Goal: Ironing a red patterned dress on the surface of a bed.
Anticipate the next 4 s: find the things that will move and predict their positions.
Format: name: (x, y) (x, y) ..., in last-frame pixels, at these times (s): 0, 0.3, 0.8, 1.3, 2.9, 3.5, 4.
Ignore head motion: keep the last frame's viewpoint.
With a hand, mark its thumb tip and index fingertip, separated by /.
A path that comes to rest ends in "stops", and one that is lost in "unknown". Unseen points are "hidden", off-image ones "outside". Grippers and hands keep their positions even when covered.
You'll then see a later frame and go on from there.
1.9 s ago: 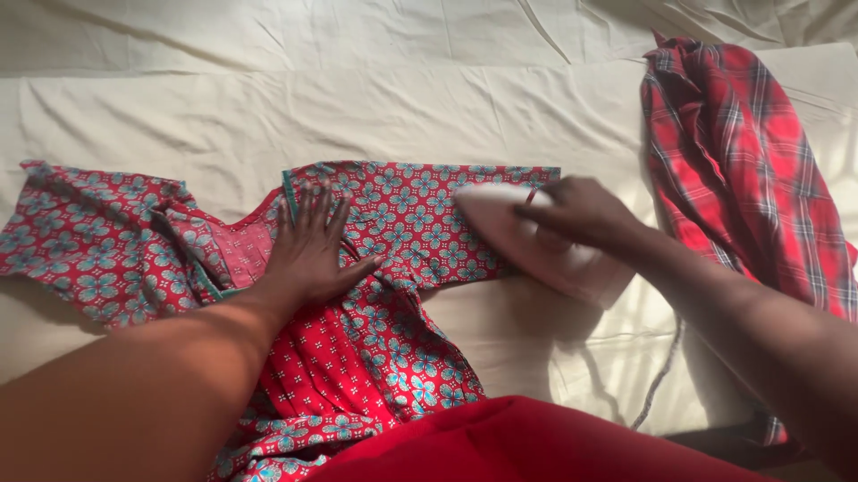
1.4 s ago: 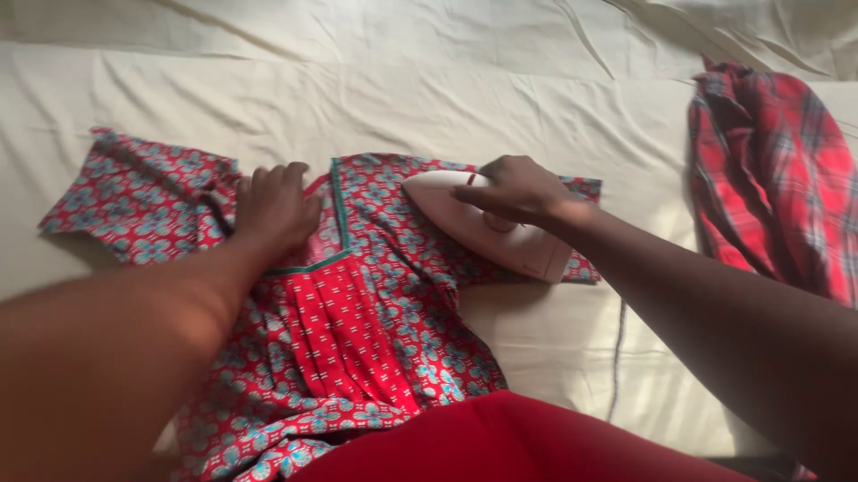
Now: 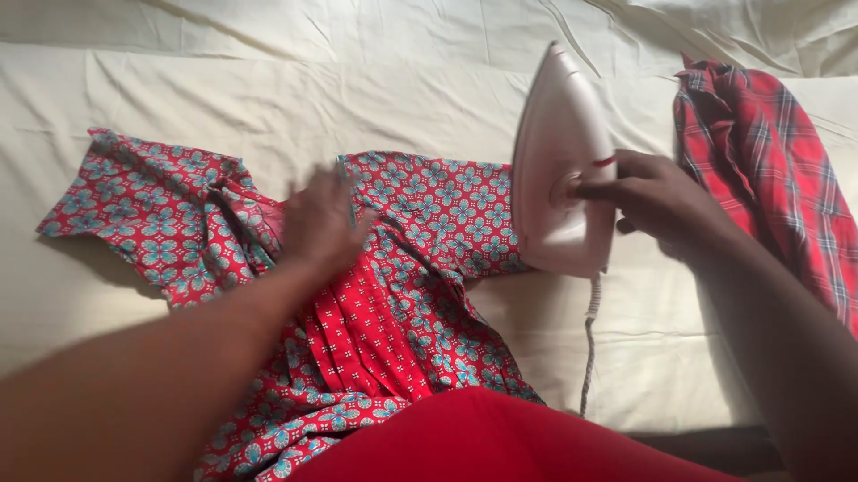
white clothes iron: (563, 181) (643, 158) (710, 180) (706, 179) (690, 181) stops
red floral patterned dress: (355, 321) (355, 321) (355, 321) (355, 321) (421, 220) (413, 255) (411, 270)
left hand: (374, 217)/(356, 177) (475, 289)/(465, 245) (452, 277)/(464, 264) (452, 279)/(459, 259) (339, 1)/(318, 7) (259, 286)/(238, 293) (290, 384)/(284, 398)
right hand: (572, 199)/(574, 197) (619, 204)/(625, 188) (667, 214)/(681, 197) (641, 218)/(665, 201) (529, 15)/(528, 25) (572, 282)/(596, 278) (544, 328)/(540, 362)

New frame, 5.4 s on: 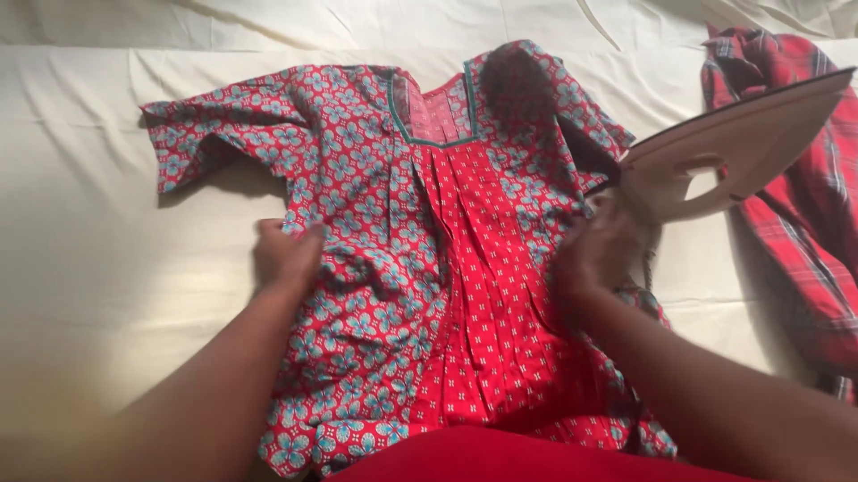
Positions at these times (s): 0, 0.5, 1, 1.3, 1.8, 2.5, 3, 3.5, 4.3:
white clothes iron: (717, 154) (717, 154) (737, 132) (753, 141) (536, 255) (528, 276) (528, 272) (510, 237) (569, 282)
red floral patterned dress: (449, 268) (460, 263) (467, 259) (449, 257) (436, 261) (437, 264) (441, 259) (434, 258) (446, 263)
left hand: (311, 230)/(293, 231) (412, 217)/(379, 197) (434, 233)/(416, 217) (416, 237)/(408, 239) (366, 206)/(360, 208) (388, 216)/(374, 194) (422, 151)/(424, 139) (425, 160)/(423, 160) (452, 153)/(436, 145)
right hand: (577, 222)/(591, 203) (661, 223)/(692, 225) (733, 159)/(746, 151) (773, 144)/(781, 116) (507, 207)/(529, 231) (501, 238)/(520, 242) (496, 242)/(520, 243) (482, 208)/(500, 213) (538, 255)/(560, 256)

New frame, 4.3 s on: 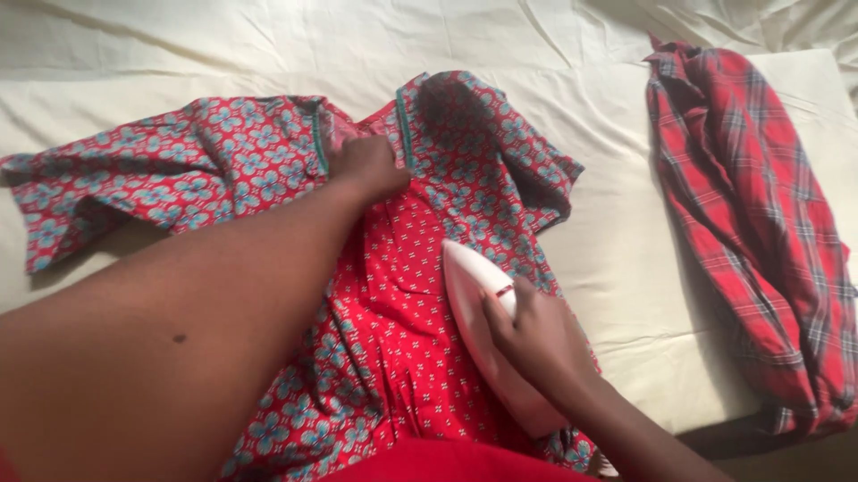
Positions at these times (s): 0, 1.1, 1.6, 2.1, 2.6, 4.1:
white clothes iron: (505, 339) (541, 337) (548, 323) (535, 296) (455, 255) (462, 363)
red floral patterned dress: (395, 288) (415, 317) (414, 308) (399, 281) (372, 278) (380, 284)
left hand: (400, 171)/(383, 162) (539, 175)/(545, 159) (512, 160)/(526, 154) (363, 192)/(366, 172) (212, 237)/(196, 235) (284, 230)/(269, 202)
right hand: (485, 289)/(508, 286) (530, 300)/(555, 314) (535, 276)/(554, 287) (522, 245)/(540, 254) (435, 209)/(455, 223) (437, 331)/(462, 324)

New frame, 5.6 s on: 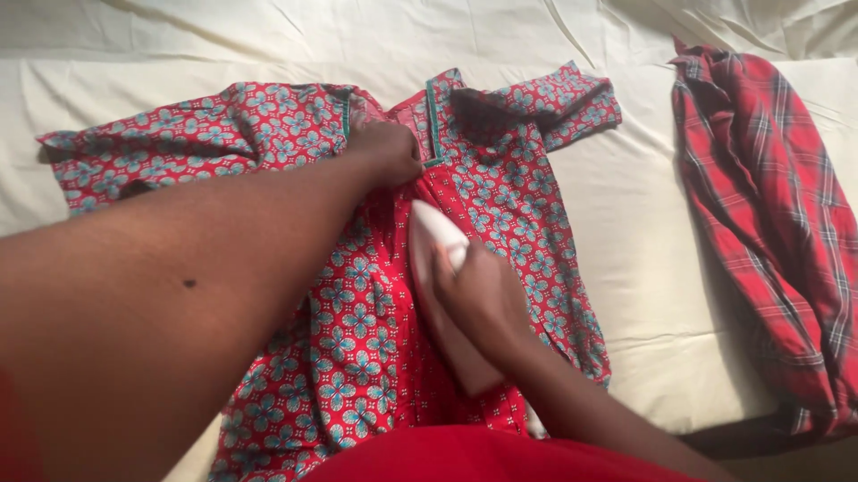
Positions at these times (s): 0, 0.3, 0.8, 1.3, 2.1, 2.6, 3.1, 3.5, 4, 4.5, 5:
white clothes iron: (456, 295) (487, 338) (477, 295) (487, 261) (456, 271) (455, 329) (446, 374) (416, 267) (416, 339) (448, 364) (451, 320)
red floral patterned dress: (395, 274) (406, 271) (402, 278) (408, 280) (397, 287) (393, 281) (396, 281) (384, 298) (401, 273) (393, 282) (393, 282)
left hand: (414, 171)/(410, 171) (412, 170)/(409, 169) (436, 170)/(428, 159) (427, 161)/(429, 155) (305, 233)/(297, 209) (322, 199)/(308, 198) (321, 204)/(316, 178) (330, 203)/(316, 177) (339, 194)/(339, 171) (360, 225)/(384, 183) (362, 226)/(377, 184)
right hand: (438, 254)/(466, 261) (466, 298)/(492, 303) (464, 253)/(492, 266) (475, 211)/(500, 219) (432, 225)/(458, 233) (436, 288)/(462, 292) (432, 346)/(464, 336) (392, 218)/(420, 225) (392, 299)/(425, 305) (435, 339)/(466, 342) (437, 275)/(462, 279)

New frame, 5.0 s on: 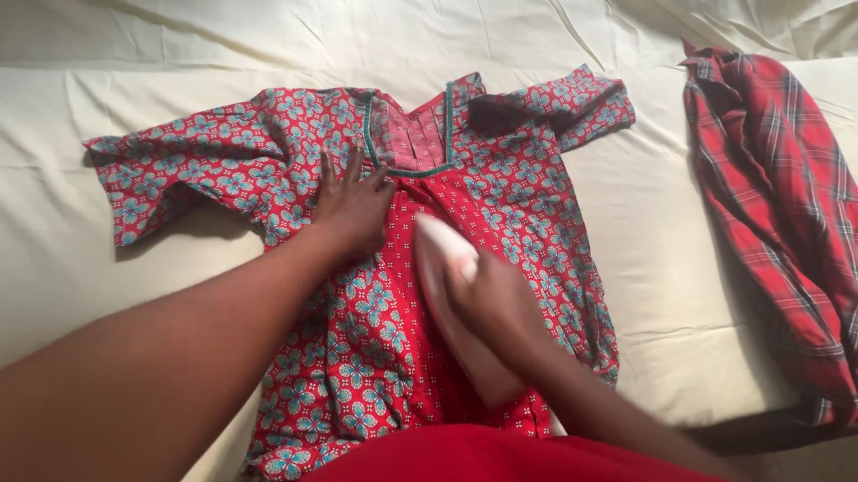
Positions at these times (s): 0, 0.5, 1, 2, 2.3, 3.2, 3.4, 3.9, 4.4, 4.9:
white clothes iron: (466, 308) (481, 287) (498, 349) (489, 282) (491, 303) (518, 347) (529, 336) (476, 342) (454, 279) (461, 270)
red floral patterned dress: (409, 274) (421, 276) (429, 269) (423, 277) (421, 272) (427, 270) (422, 263) (417, 260) (404, 271) (410, 270)
left hand: (377, 221)/(390, 181) (438, 177)/(440, 167) (437, 173)/(436, 168) (424, 165)/(424, 159) (414, 175)/(413, 165) (429, 175)/(423, 165) (426, 159)/(419, 159) (415, 167)/(422, 158) (403, 159)/(414, 159) (410, 155)/(417, 150)
right hand: (452, 264)/(476, 269) (470, 241)/(495, 252) (489, 324)/(518, 331) (476, 238)/(497, 248) (477, 261)/(500, 267) (507, 314)/(531, 320) (520, 304)/(538, 313) (463, 311)/(491, 321) (439, 233)/(465, 247) (442, 220)/(467, 236)

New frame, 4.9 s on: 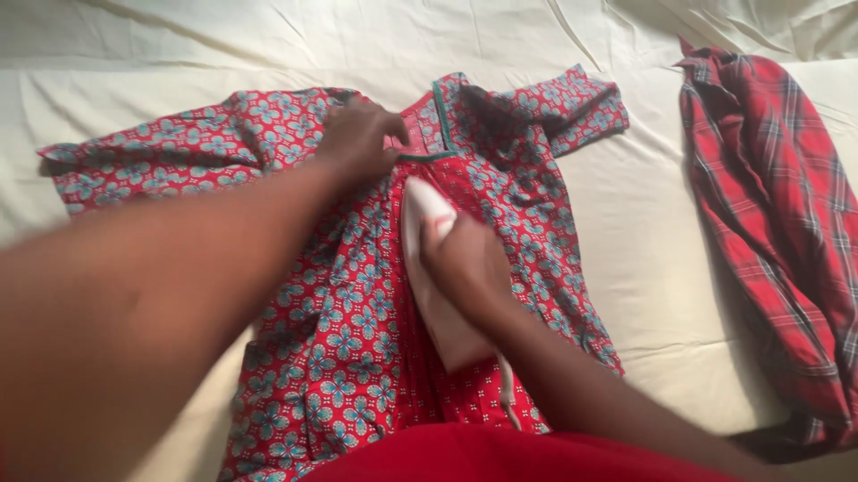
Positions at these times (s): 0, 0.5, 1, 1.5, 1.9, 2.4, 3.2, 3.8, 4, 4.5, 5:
white clothes iron: (446, 274) (464, 370) (424, 262) (416, 286) (433, 334) (420, 258) (447, 348) (464, 298) (442, 362) (435, 274) (436, 271)
red floral patterned dress: (395, 274) (410, 261) (393, 273) (399, 275) (411, 253) (399, 274) (408, 248) (417, 274) (430, 257) (405, 272) (402, 273)
left hand: (395, 154)/(403, 149) (323, 180)/(309, 180) (354, 185)/(344, 153) (343, 180)/(362, 161) (344, 177)/(361, 159) (379, 161)/(390, 152) (406, 155)/(407, 152) (386, 239)/(363, 209) (366, 231)/(367, 216) (367, 225)/(371, 214) (375, 207)/(372, 195)
right hand: (427, 224)/(454, 239) (457, 346)/(486, 349) (406, 214)/(430, 225) (393, 235)/(420, 247) (416, 295)/(445, 304) (400, 206)/(426, 219) (441, 315)/(470, 316) (452, 249)/(477, 259) (439, 328)/(469, 326) (420, 226)/(443, 237) (417, 224)/(442, 236)

